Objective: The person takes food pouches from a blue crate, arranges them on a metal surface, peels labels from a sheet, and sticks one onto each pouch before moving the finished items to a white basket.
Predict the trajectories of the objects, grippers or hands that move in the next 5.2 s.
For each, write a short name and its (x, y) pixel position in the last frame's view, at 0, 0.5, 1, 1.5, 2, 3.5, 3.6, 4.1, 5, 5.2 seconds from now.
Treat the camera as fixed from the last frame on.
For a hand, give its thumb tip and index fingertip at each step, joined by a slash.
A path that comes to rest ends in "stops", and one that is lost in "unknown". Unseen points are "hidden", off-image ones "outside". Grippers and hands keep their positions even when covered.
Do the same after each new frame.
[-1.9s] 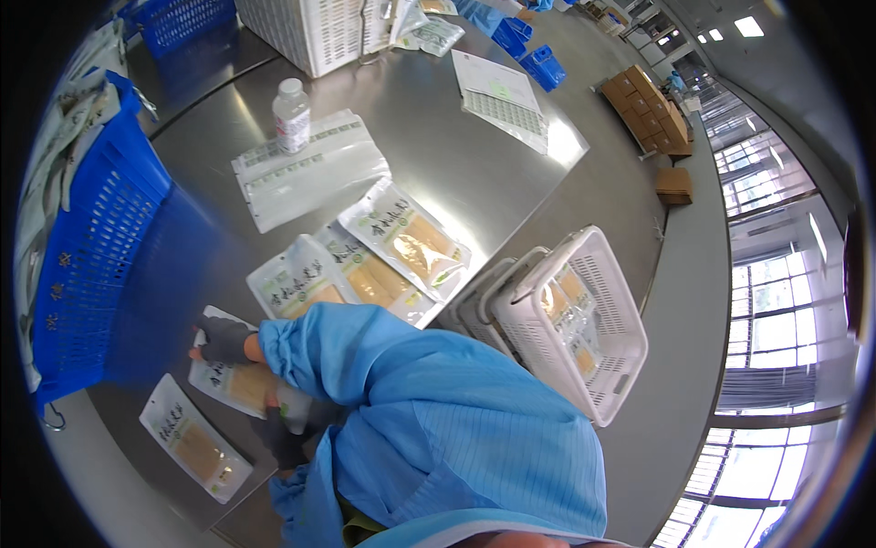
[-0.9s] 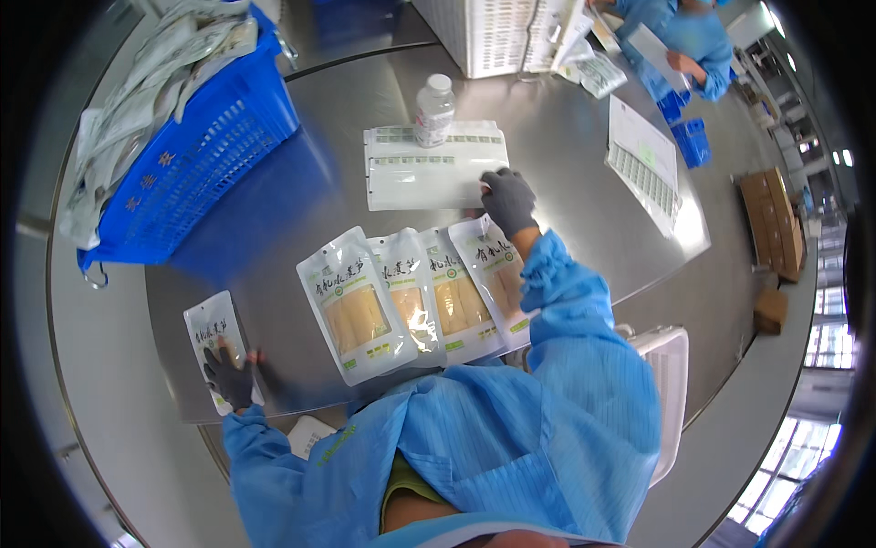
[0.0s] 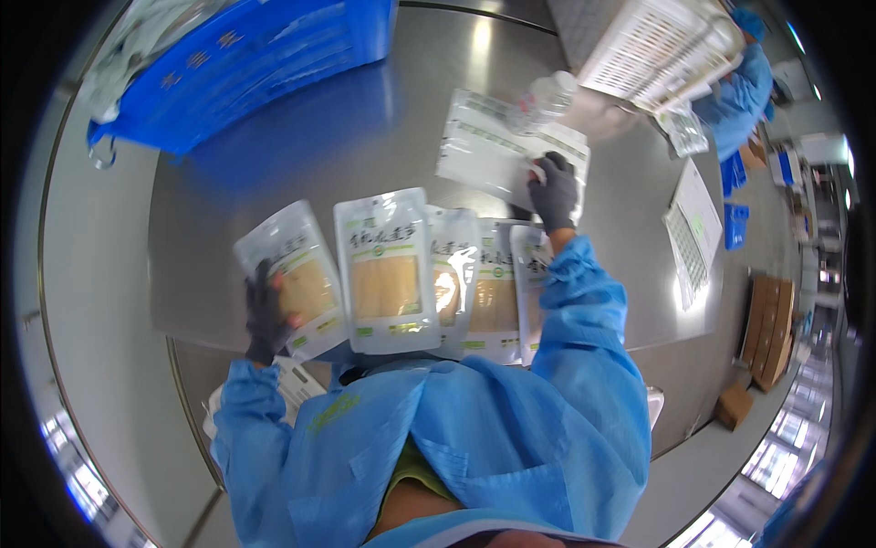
white bamboo shoot pouch: (294, 281) (315, 282) (318, 287) (318, 287) (318, 287) (323, 286) (324, 285) (318, 279) (297, 273) (331, 275)
left hand: (302, 316)/(277, 271) (299, 281)/(300, 242) (291, 295)/(303, 263) (292, 294)/(303, 258) (292, 295)/(303, 259) (295, 278)/(294, 243) (295, 277)/(294, 243) (272, 279)/(265, 260) (272, 284)/(277, 262) (292, 268)/(307, 258)
right hand: (534, 175)/(536, 161) (354, 220)/(352, 217) (314, 230)/(319, 222) (312, 231)/(316, 226) (305, 235)/(311, 229) (320, 225)/(308, 196) (319, 226)/(308, 196) (306, 230)/(312, 192) (528, 261)/(564, 243) (552, 304)/(577, 299)

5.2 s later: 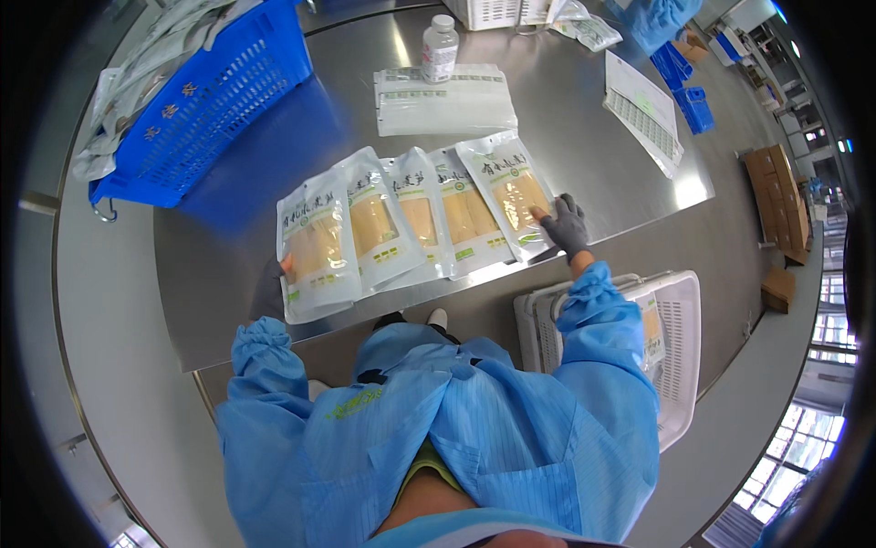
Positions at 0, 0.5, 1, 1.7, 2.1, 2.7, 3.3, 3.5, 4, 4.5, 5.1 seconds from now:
white bamboo shoot pouch: (316, 248) (354, 208) (408, 237) (646, 370) (628, 412) hidden hidden hidden hidden hidden hidden
white bamboo shoot pouch: (375, 221) (377, 220) (426, 260) (645, 372) (640, 405) hidden hidden hidden hidden hidden hidden
white bamboo shoot pouch: (418, 218) (397, 252) (444, 270) (659, 383) hidden hidden hidden hidden hidden hidden hidden
white bamboo shoot pouch: (467, 212) (439, 226) (456, 280) (664, 378) hidden hidden hidden hidden hidden hidden hidden
white bamboo shoot pouch: (513, 195) (455, 186) (477, 286) (678, 379) (661, 401) hidden hidden hidden hidden hidden hidden
white bamboo shoot pouch: hidden hidden hidden hidden hidden hidden hidden hidden (136, 84) (119, 73) (136, 84)
white bamboo shoot pouch: hidden hidden hidden hidden hidden hidden hidden hidden hidden (112, 156) (108, 248)
white bamboo shoot pouch: hidden hidden hidden hidden hidden hidden hidden (95, 170) (107, 163) (105, 161) (104, 256)
left hand: (283, 257)/(296, 251) (331, 222)/(344, 218) (366, 221)/(386, 222) (638, 374)/(634, 375) (624, 423)/(619, 422) (610, 342)/(611, 339) (130, 163)/(110, 163) (100, 170)/(86, 175) (106, 137)/(102, 157) (93, 156)/(89, 166) (78, 270)/(78, 258)
right hand: (530, 210)/(555, 202) (455, 222)/(495, 185) (472, 312)/(462, 287) (682, 403)/(668, 374) (664, 418)/(661, 399) (604, 396)/(624, 384) (565, 197)/(596, 162) (286, 92)/(253, 59) (163, 88)/(141, 78) (140, 45)/(135, 42) (171, 50)/(172, 48)

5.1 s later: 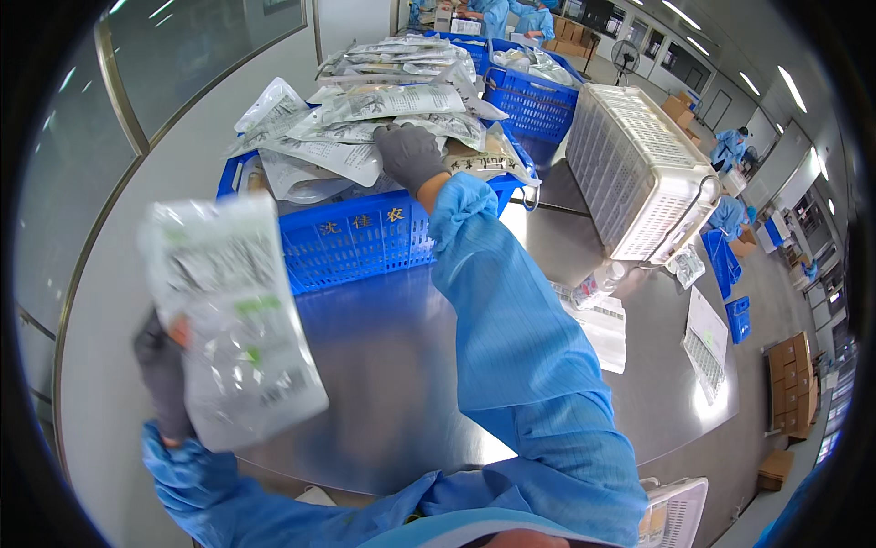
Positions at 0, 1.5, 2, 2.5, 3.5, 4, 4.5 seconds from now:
white bamboo shoot pouch: (335, 148) (475, 404) (483, 405) (528, 420) (554, 426) (540, 427) (557, 428)
white bamboo shoot pouch: hidden (435, 432) (452, 424) (452, 424) (452, 424) (447, 414) (487, 420)
white bamboo shoot pouch: (235, 318) (386, 395) (401, 403) (427, 432) stops
white bamboo shoot pouch: (226, 322) (356, 400) stops
left hand: (188, 317)/(190, 299) (419, 426)/(427, 409) (422, 415)/(417, 406) (491, 425)/(501, 419) (519, 409)/(519, 413) (422, 428)/(409, 419) (509, 445)/(499, 437)
right hand: (392, 146)/(391, 143) (474, 456)/(479, 432) (506, 451)/(509, 425) (564, 451)/(550, 442) (539, 482)/(553, 449) (556, 461)/(553, 445) (564, 461)/(564, 445)

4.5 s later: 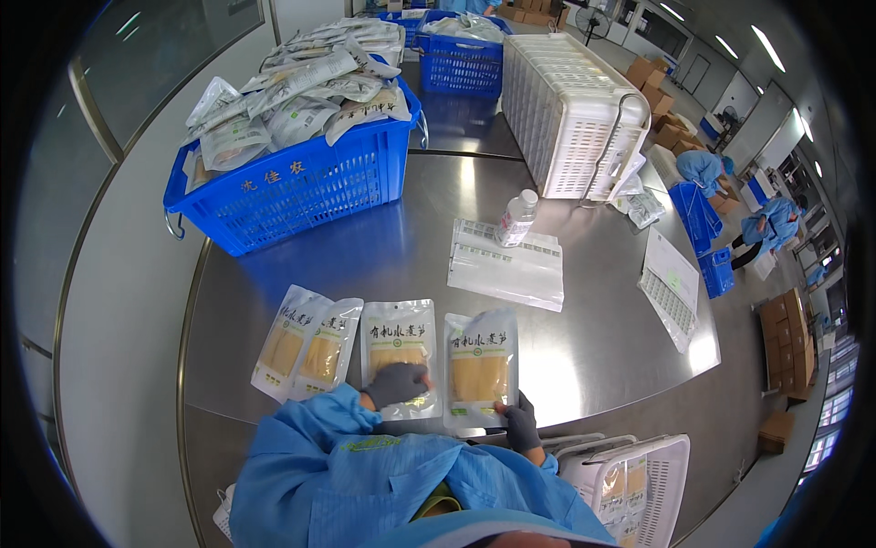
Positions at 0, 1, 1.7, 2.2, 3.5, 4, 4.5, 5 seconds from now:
white bamboo shoot pouch: (480, 367) (457, 368) stops
white bamboo shoot pouch: (327, 349) (327, 349) (307, 346) (303, 345) (315, 346) (327, 362) (318, 379) (292, 397)
white bamboo shoot pouch: (287, 342) (289, 339) (248, 333) (232, 330) (254, 340) stops
left hand: (427, 384)/(420, 377) (313, 363)/(296, 333) (236, 342)/(243, 337) (203, 346)/(214, 342) (303, 395)/(304, 388) (299, 388)/(305, 385) (306, 371)/(346, 363) (277, 389)/(316, 375)
right hand: (496, 406)/(498, 389) (477, 390)/(482, 371) (351, 382)/(356, 382) (345, 372)/(351, 380) (353, 392)/(350, 387) (364, 401)/(360, 399) (341, 444)/(332, 432) (343, 438)/(334, 403)

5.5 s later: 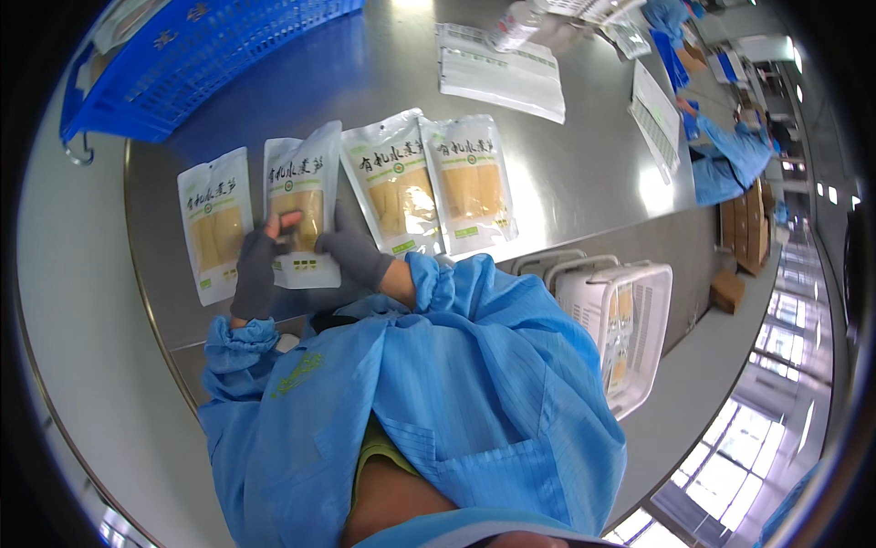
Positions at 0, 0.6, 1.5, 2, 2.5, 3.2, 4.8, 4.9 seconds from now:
white bamboo shoot pouch: (469, 185) (469, 185) (419, 180) (373, 180) stops
white bamboo shoot pouch: (397, 188) (397, 188) (351, 192) (310, 202) stops
white bamboo shoot pouch: (304, 205) (275, 213) (257, 216) stops
white bamboo shoot pouch: hidden hidden hidden hidden hidden (264, 40) (440, 196) (444, 195)
left hand: (281, 220)/(306, 218) (193, 221)/(202, 213) (363, 210)/(366, 219) (209, 101)/(203, 96) outside (185, 18)/outside (418, 183)/(460, 175) (419, 182)/(459, 174)
right hand: (314, 245)/(323, 198) (320, 235)/(314, 216) (417, 204)/(446, 174) (323, 184)/(325, 140) (289, 193)/(292, 147) (378, 122)/(334, 126) (491, 215)/(471, 197) (491, 215)/(473, 197)

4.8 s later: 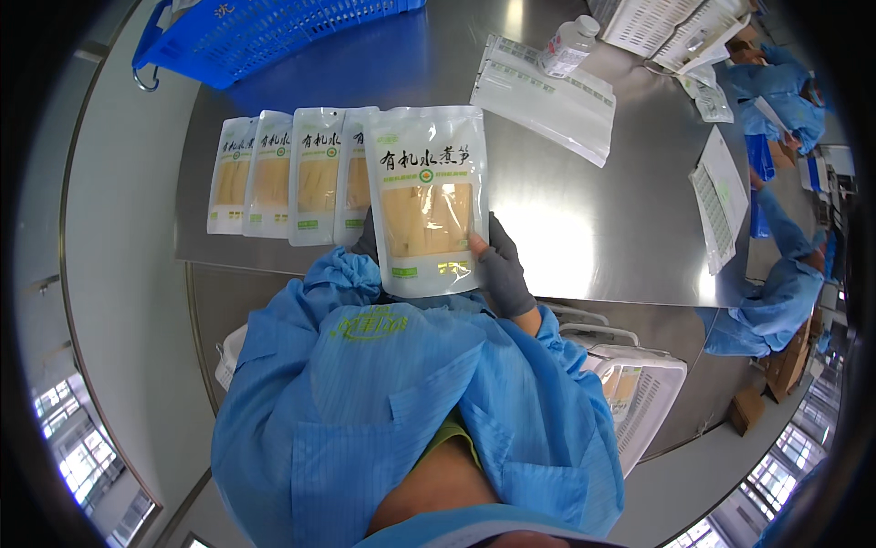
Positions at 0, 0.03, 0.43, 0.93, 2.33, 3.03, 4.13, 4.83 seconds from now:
white bamboo shoot pouch: (356, 175) (356, 175) (356, 175) (356, 175) (356, 175) (356, 175) (356, 175) (387, 176)
white bamboo shoot pouch: (428, 201) (433, 201) (462, 191) (466, 190) (476, 194) (476, 194) (486, 146) (488, 99)
left hand: (413, 184)/(458, 187) (414, 183)/(458, 186) (415, 167)/(428, 157) (428, 224)/(431, 184) (440, 202)/(465, 167) (442, 193)/(460, 162) (435, 242)/(457, 196) (391, 237)/(406, 191)
right hand: (475, 235)/(469, 214) (476, 236)/(470, 214) (498, 225)/(490, 208) (502, 209)/(510, 207) (476, 148)/(478, 145) (470, 145)/(476, 140) (517, 115)/(523, 110) (525, 111)/(530, 106)

